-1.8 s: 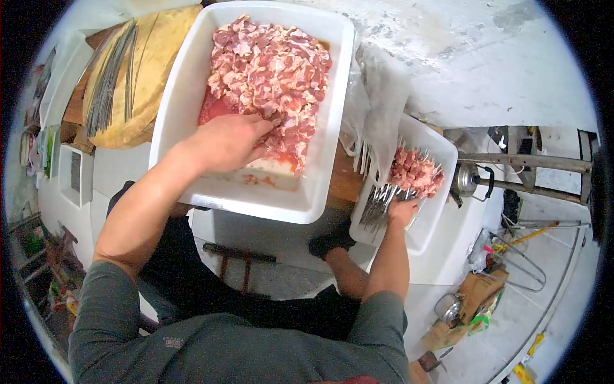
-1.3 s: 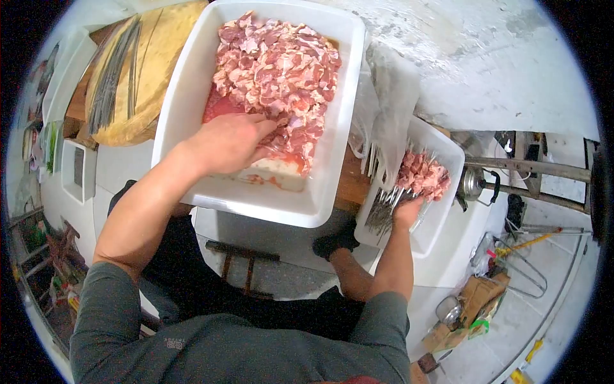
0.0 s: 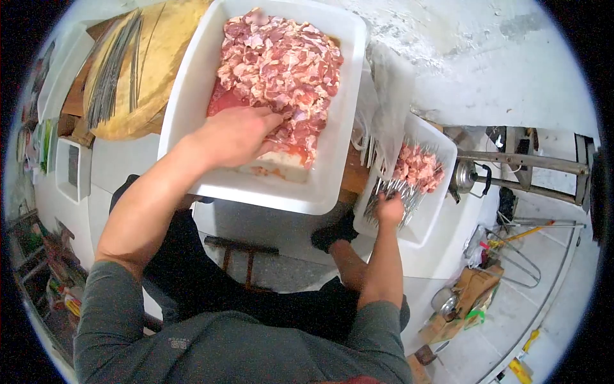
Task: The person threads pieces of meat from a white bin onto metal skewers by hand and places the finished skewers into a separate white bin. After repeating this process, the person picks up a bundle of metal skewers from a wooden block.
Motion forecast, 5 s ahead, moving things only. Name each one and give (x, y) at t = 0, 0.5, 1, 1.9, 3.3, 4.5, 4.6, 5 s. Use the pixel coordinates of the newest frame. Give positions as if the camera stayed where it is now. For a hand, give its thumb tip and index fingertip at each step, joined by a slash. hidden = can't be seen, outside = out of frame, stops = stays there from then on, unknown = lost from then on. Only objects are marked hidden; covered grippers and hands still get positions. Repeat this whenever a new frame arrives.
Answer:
right hand: (379, 194)/(396, 196) (393, 189)/(399, 188) (375, 195)/(399, 192) (445, 209)/(453, 203) (326, 216)/(338, 196) stops

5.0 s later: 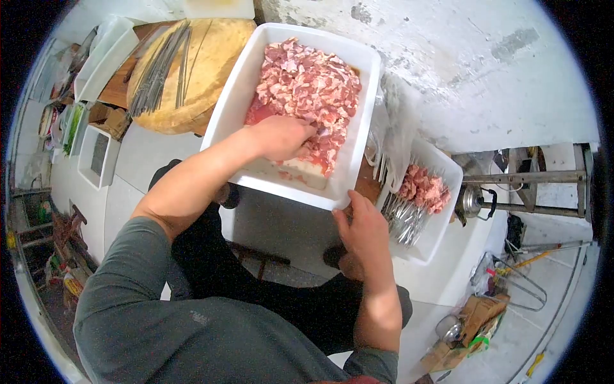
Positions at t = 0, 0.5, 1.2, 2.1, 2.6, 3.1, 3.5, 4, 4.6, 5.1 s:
single metal skewer: hidden hidden hidden (168, 72) (182, 63) (311, 43) (387, 129) (439, 140) (419, 135) (358, 118)
left hand: (304, 151)/(311, 131) (302, 149)/(306, 135) (306, 158)/(301, 147) (302, 175)/(315, 166) (298, 174)/(311, 166) (276, 154)/(279, 153) (281, 125)/(284, 120) (322, 132)/(322, 126) (323, 135)/(320, 129) (288, 92)/(296, 93)
right hand: (337, 211)/(351, 194) (337, 211)/(351, 194) (345, 210)/(352, 195) (172, 83)/(190, 79) (186, 73)/(193, 76) (320, 68)/(318, 70) (392, 177)/(392, 166) (422, 197)/(419, 184) (409, 190)/(403, 177) (363, 189)/(356, 181)

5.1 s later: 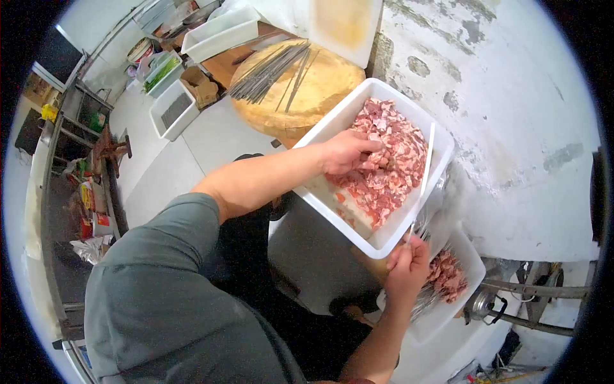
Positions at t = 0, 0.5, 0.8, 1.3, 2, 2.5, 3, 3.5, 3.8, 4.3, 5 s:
single metal skewer: (424, 187) (393, 183) (385, 185) (391, 185) stops
pale fatty meat piece: (373, 147) (378, 124) (379, 123) (382, 124) (382, 125) (386, 131) (385, 129) (384, 129) (387, 132) (388, 131) (387, 136)
left hand: (378, 145)/(383, 149) (378, 109)/(383, 114) (380, 110)/(385, 115) (382, 112)/(387, 117) (381, 110)/(387, 114) (387, 118)/(390, 121) (385, 116)/(389, 120) (387, 117)/(389, 120) (389, 121)/(390, 126) (388, 120)/(390, 127) (390, 126)/(392, 134)
right hand: (405, 246)/(403, 237) (388, 241)/(386, 238) (386, 241)/(383, 238) (388, 243)/(385, 240) (388, 247)/(385, 243) (388, 242)/(385, 239) (391, 243)/(387, 240) (390, 243)/(387, 241) (389, 245)/(388, 241) (391, 244)/(388, 240) (391, 238)/(386, 235)

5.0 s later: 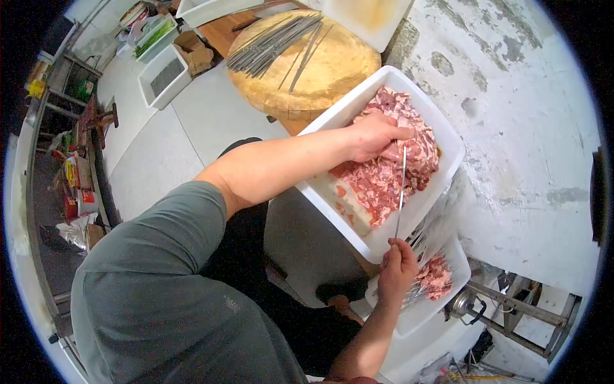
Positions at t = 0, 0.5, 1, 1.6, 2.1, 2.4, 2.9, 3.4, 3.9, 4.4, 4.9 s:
single metal skewer: (402, 192) (405, 191) (407, 189) (406, 185) (417, 204) (419, 220) (426, 220) (397, 194) (395, 187) stops
pale fatty meat piece: (406, 141) (408, 139) (409, 145) (410, 169) (419, 196) (423, 214) (430, 213) (397, 188) (395, 183) (397, 183) (400, 183)
red meat piece: hidden hidden hidden hidden hidden hidden (412, 150) (396, 129) (399, 124) (406, 127) (409, 135)
left hand: (411, 130)/(412, 140) (411, 123)/(417, 137) (414, 128)/(417, 143) (420, 160)/(418, 172) (393, 165)/(391, 159) (416, 174)/(411, 165) (415, 152)/(411, 155) (400, 114)/(403, 121) (403, 109)/(407, 117) (408, 116)/(413, 123) (414, 133)/(416, 138)
right hand: (393, 247)/(389, 242) (398, 246)/(394, 239) (399, 244)/(397, 236) (395, 228)/(393, 221) (397, 244)/(391, 238) (399, 256)/(393, 251) (405, 258)/(399, 252) (385, 253)/(383, 245) (385, 245)/(382, 239) stops

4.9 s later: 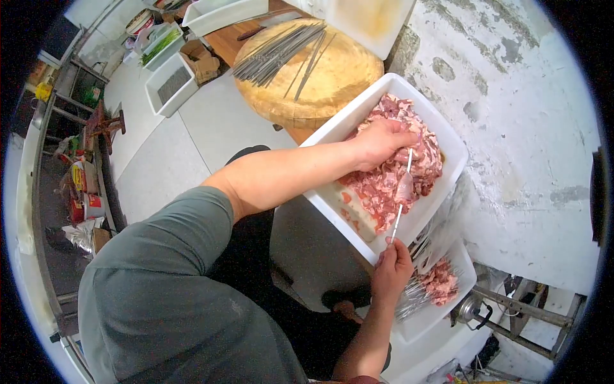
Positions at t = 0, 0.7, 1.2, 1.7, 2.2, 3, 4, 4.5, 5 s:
single metal skewer: (403, 193) (404, 192) (401, 187) (404, 183) (405, 181) (406, 185) (462, 255) (425, 284) hidden
pale fatty meat piece: (404, 188) (405, 186) (403, 181) (406, 177) (407, 175) (408, 177) (468, 247) (432, 280) hidden
red meat piece: (412, 141) (413, 144) (409, 142) (409, 140) (411, 147) (413, 160) (481, 230) (439, 270) hidden
left hand: (416, 138)/(418, 143) (417, 143)/(419, 150) (413, 125)/(416, 132) (412, 124)/(417, 137) (414, 133)/(413, 148) (415, 151)/(417, 162) (415, 155)/(414, 162) (404, 170)/(404, 171) (376, 211)/(384, 204)
right hand: (389, 246)/(386, 241) (388, 246)/(386, 239) (390, 243)/(387, 235) (391, 240)/(391, 233) (392, 235)/(393, 228) (392, 227)/(392, 219) (435, 281)/(436, 273) (413, 286)/(419, 282) (368, 98)/(377, 105)

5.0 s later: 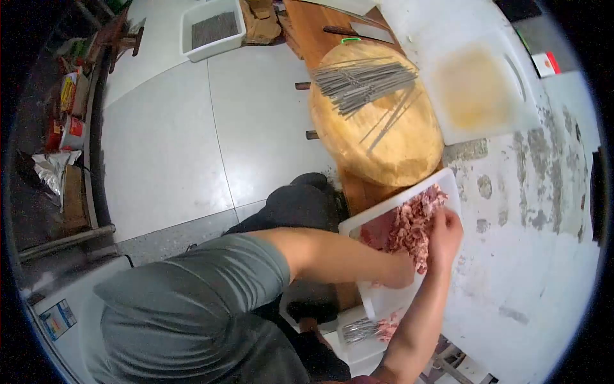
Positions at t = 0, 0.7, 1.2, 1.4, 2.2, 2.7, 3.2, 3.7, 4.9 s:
small bundle of metal skewers: (391, 120) (396, 112) (415, 126) (433, 127) (450, 311) (454, 316) (451, 318) (447, 321) (441, 306)
left hand: (388, 280)/(394, 275) (378, 285)/(381, 281) (389, 285)/(388, 280) (392, 281)/(389, 277) (401, 260)/(401, 253) (426, 214)/(428, 205) (435, 216)/(431, 213) (438, 224)/(439, 222) (423, 238)/(429, 225)
right hand: (439, 210)/(438, 213) (380, 128)/(383, 139) (411, 141)/(408, 145) (429, 150)/(423, 153) (419, 324)/(419, 322) (419, 330)/(416, 330) (417, 335)/(413, 334) (412, 336)/(410, 335) (407, 327)/(406, 324)

